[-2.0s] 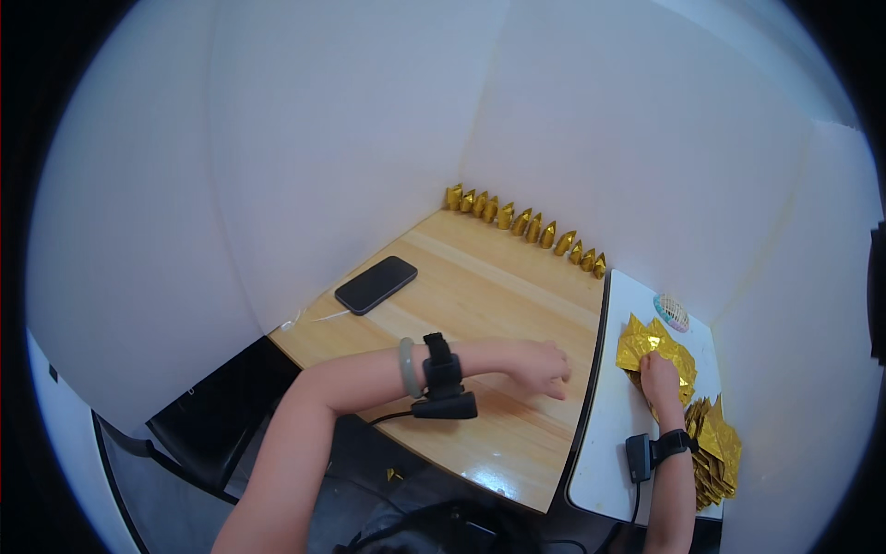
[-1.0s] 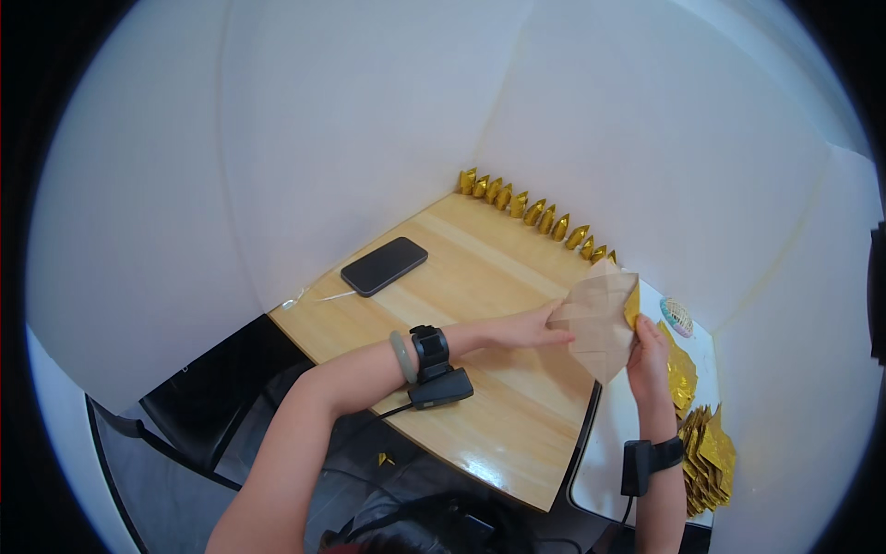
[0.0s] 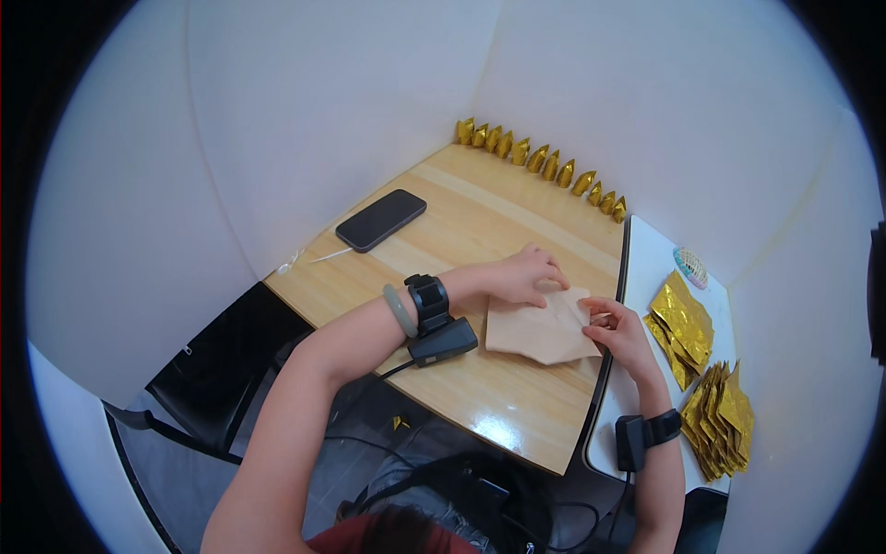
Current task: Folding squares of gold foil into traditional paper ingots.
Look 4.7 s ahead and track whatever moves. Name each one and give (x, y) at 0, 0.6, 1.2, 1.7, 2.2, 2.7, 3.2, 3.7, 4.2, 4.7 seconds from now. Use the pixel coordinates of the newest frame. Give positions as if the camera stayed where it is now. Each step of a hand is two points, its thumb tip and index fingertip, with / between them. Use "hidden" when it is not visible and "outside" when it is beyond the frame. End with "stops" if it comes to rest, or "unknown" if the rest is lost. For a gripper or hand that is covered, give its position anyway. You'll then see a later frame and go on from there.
gold foil paper sheet: (543, 327) (529, 311) (522, 315) (548, 291) (555, 299) (556, 302) (556, 301) (562, 302) (540, 307) (540, 304)
left hand: (542, 308)/(563, 288) (547, 282)/(549, 273) (544, 277)/(538, 289) (546, 200)/(547, 215) (554, 318)/(569, 284) (554, 323)/(564, 281) (531, 318)/(547, 279) (547, 275)/(551, 268) (527, 285)/(531, 253) (530, 280)/(531, 282)
right hand: (588, 333)/(585, 304) (582, 326)/(581, 323) (576, 337)/(578, 329) (594, 308)/(598, 314) (561, 330)/(579, 285) unknown

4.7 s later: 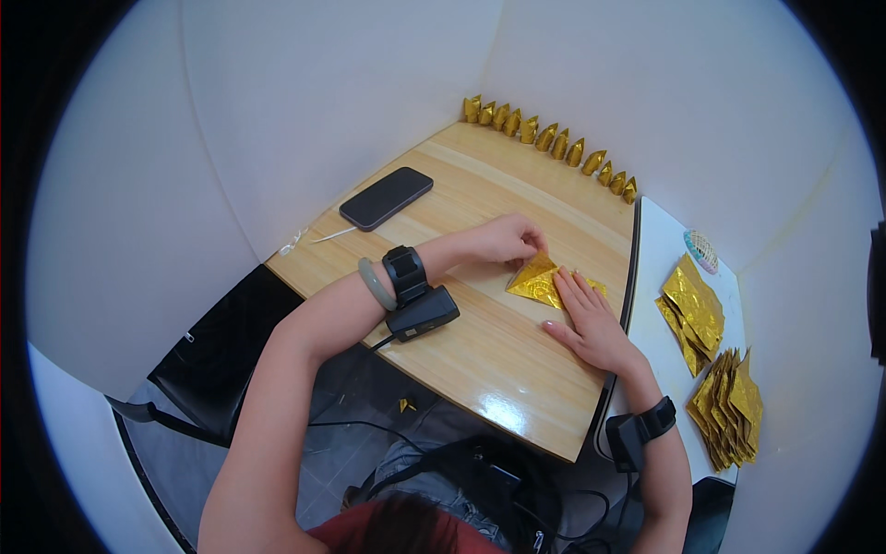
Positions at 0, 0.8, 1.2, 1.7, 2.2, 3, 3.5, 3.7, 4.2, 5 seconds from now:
gold foil paper sheet: (551, 284) (554, 288) (568, 293) (559, 296) (562, 293) (565, 292) (561, 296) (561, 297) (577, 272) (559, 286)
left hand: (541, 259)/(541, 261) (533, 301)/(550, 279) (525, 302)/(554, 292) (531, 296)/(539, 293) (533, 301)/(555, 299) (533, 308)/(553, 310) (536, 304)/(556, 289) (534, 302)/(552, 270) (549, 265)/(551, 252) (537, 297)/(558, 273)

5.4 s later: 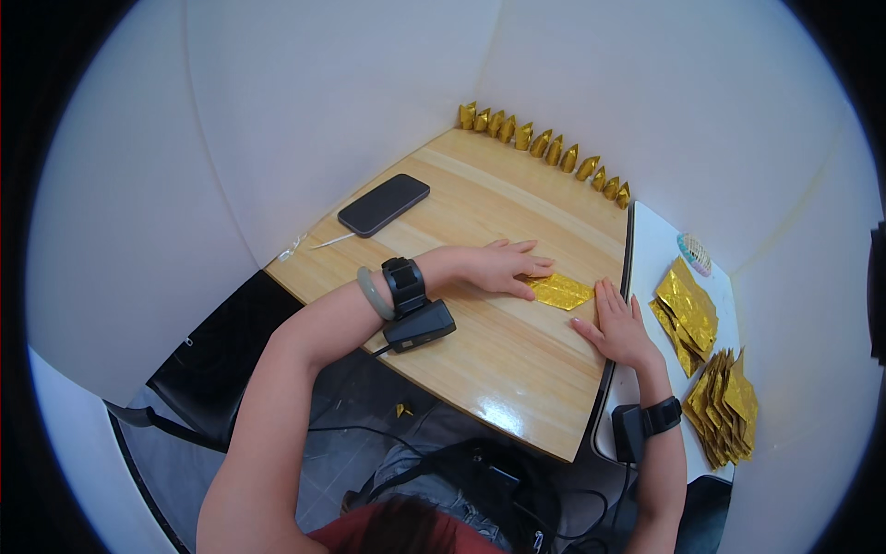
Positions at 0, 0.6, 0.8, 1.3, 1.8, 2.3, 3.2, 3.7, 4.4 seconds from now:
gold foil paper sheet: (559, 291) (558, 310) (556, 312) (564, 303) (557, 298) (545, 306) (568, 308) (558, 311) (553, 310)
left hand: (531, 302)/(549, 273) (536, 324)/(548, 299) (538, 333)/(547, 306) (549, 303)/(548, 297) (547, 288)/(552, 284) (541, 301)/(547, 301) (545, 306)/(558, 301) (536, 293)/(546, 292) (539, 321)/(554, 302)
right hand: (570, 323)/(602, 283) (568, 329)/(571, 307) (566, 331)/(568, 310) (575, 311)/(573, 298) (575, 302)/(574, 289) (559, 322)/(565, 286) (587, 336)/(599, 293) (581, 336)/(579, 309) (572, 334)/(570, 324)

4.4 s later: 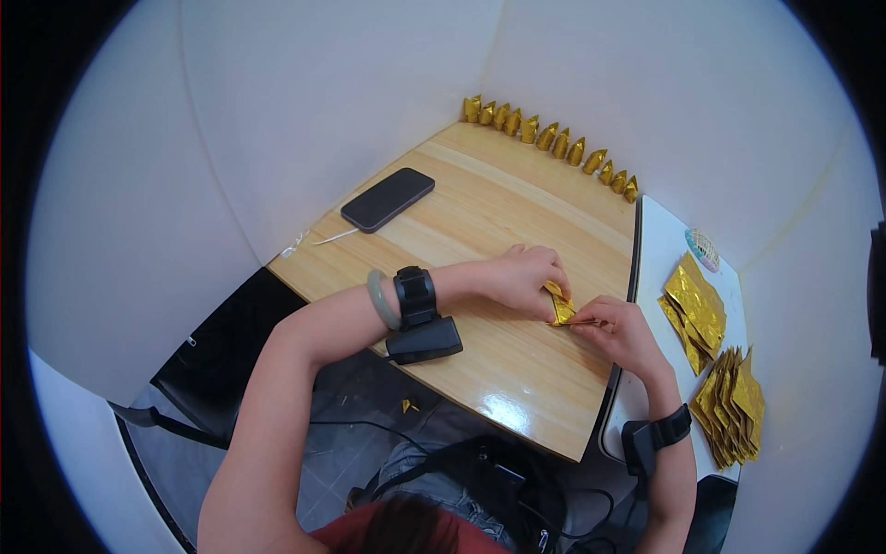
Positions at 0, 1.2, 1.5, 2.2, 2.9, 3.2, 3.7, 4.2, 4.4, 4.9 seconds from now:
gold foil paper sheet: (561, 306) (559, 312) (553, 312) (550, 309) (549, 309) (550, 309) (551, 311) (554, 312) (557, 313) (579, 289)
left hand: (546, 318)/(562, 298) (555, 296)/(548, 290) (551, 299)/(544, 292) (550, 296)/(548, 289) (551, 298)/(556, 295) (550, 302)/(555, 296) (549, 305)/(555, 295) (555, 304)/(559, 295) (556, 309)/(560, 297) (574, 276)/(578, 264)
right hand: (580, 331)/(578, 321) (574, 314)/(577, 305) (572, 312)/(577, 303) (562, 329)/(575, 303) (578, 321)/(576, 311) (568, 323)/(575, 305) (570, 315)/(577, 307) (568, 317)/(582, 301) (567, 317)/(583, 305) (573, 308)/(579, 289)

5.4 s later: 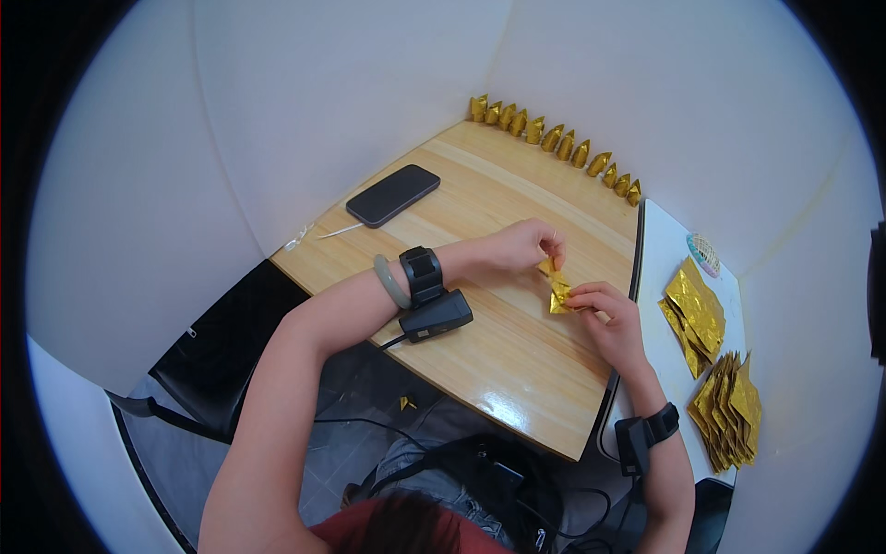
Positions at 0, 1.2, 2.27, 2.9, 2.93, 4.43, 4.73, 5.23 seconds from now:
gold foil paper sheet: (556, 288) (563, 305) (562, 305) (546, 300) (546, 300) (545, 298) (547, 301) (564, 292)
left hand: (545, 268)/(553, 271) (535, 298)/(548, 295) (545, 305)/(562, 312) (546, 288)/(546, 285) (545, 287)/(545, 284) (538, 287)/(550, 288) (542, 297)/(548, 290) (557, 296)/(559, 291)
right hand: (585, 313)/(574, 301) (589, 338)/(593, 300) (586, 305)/(585, 290) (569, 321)/(566, 307) (570, 322)/(567, 307) (570, 317)/(566, 306) (565, 315)/(570, 299) (572, 302)/(581, 287)

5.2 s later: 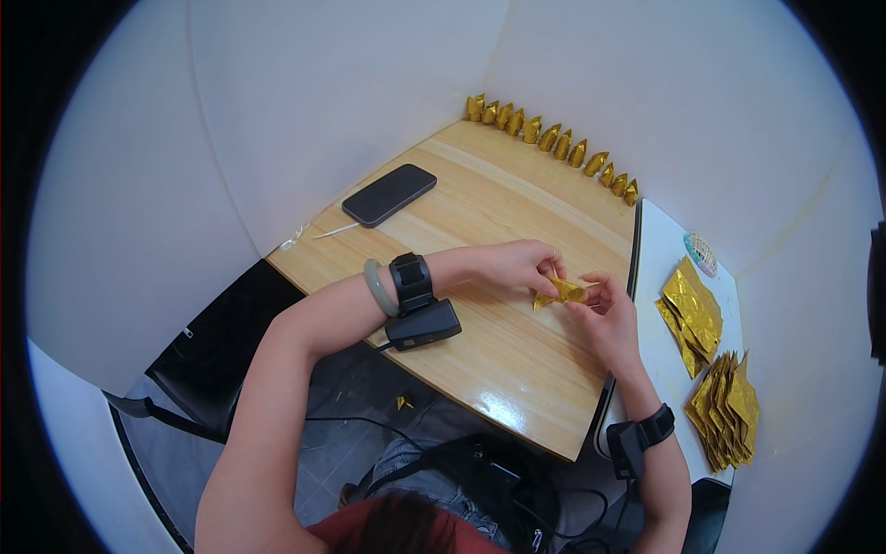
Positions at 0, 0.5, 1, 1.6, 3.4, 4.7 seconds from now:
gold foil paper sheet: (562, 291) (576, 279) (583, 276) (587, 284) (604, 279) (558, 299)
left hand: (556, 295)/(557, 290) (572, 285)/(571, 279) (573, 271)/(573, 261) (574, 280)/(577, 273) (587, 265)/(594, 266) (559, 265)/(570, 268)
right hand: (570, 302)/(580, 286) (586, 287)/(581, 292) (590, 285)/(586, 289) (587, 289)/(584, 290) (624, 273)/(598, 266) (594, 308)/(592, 288)

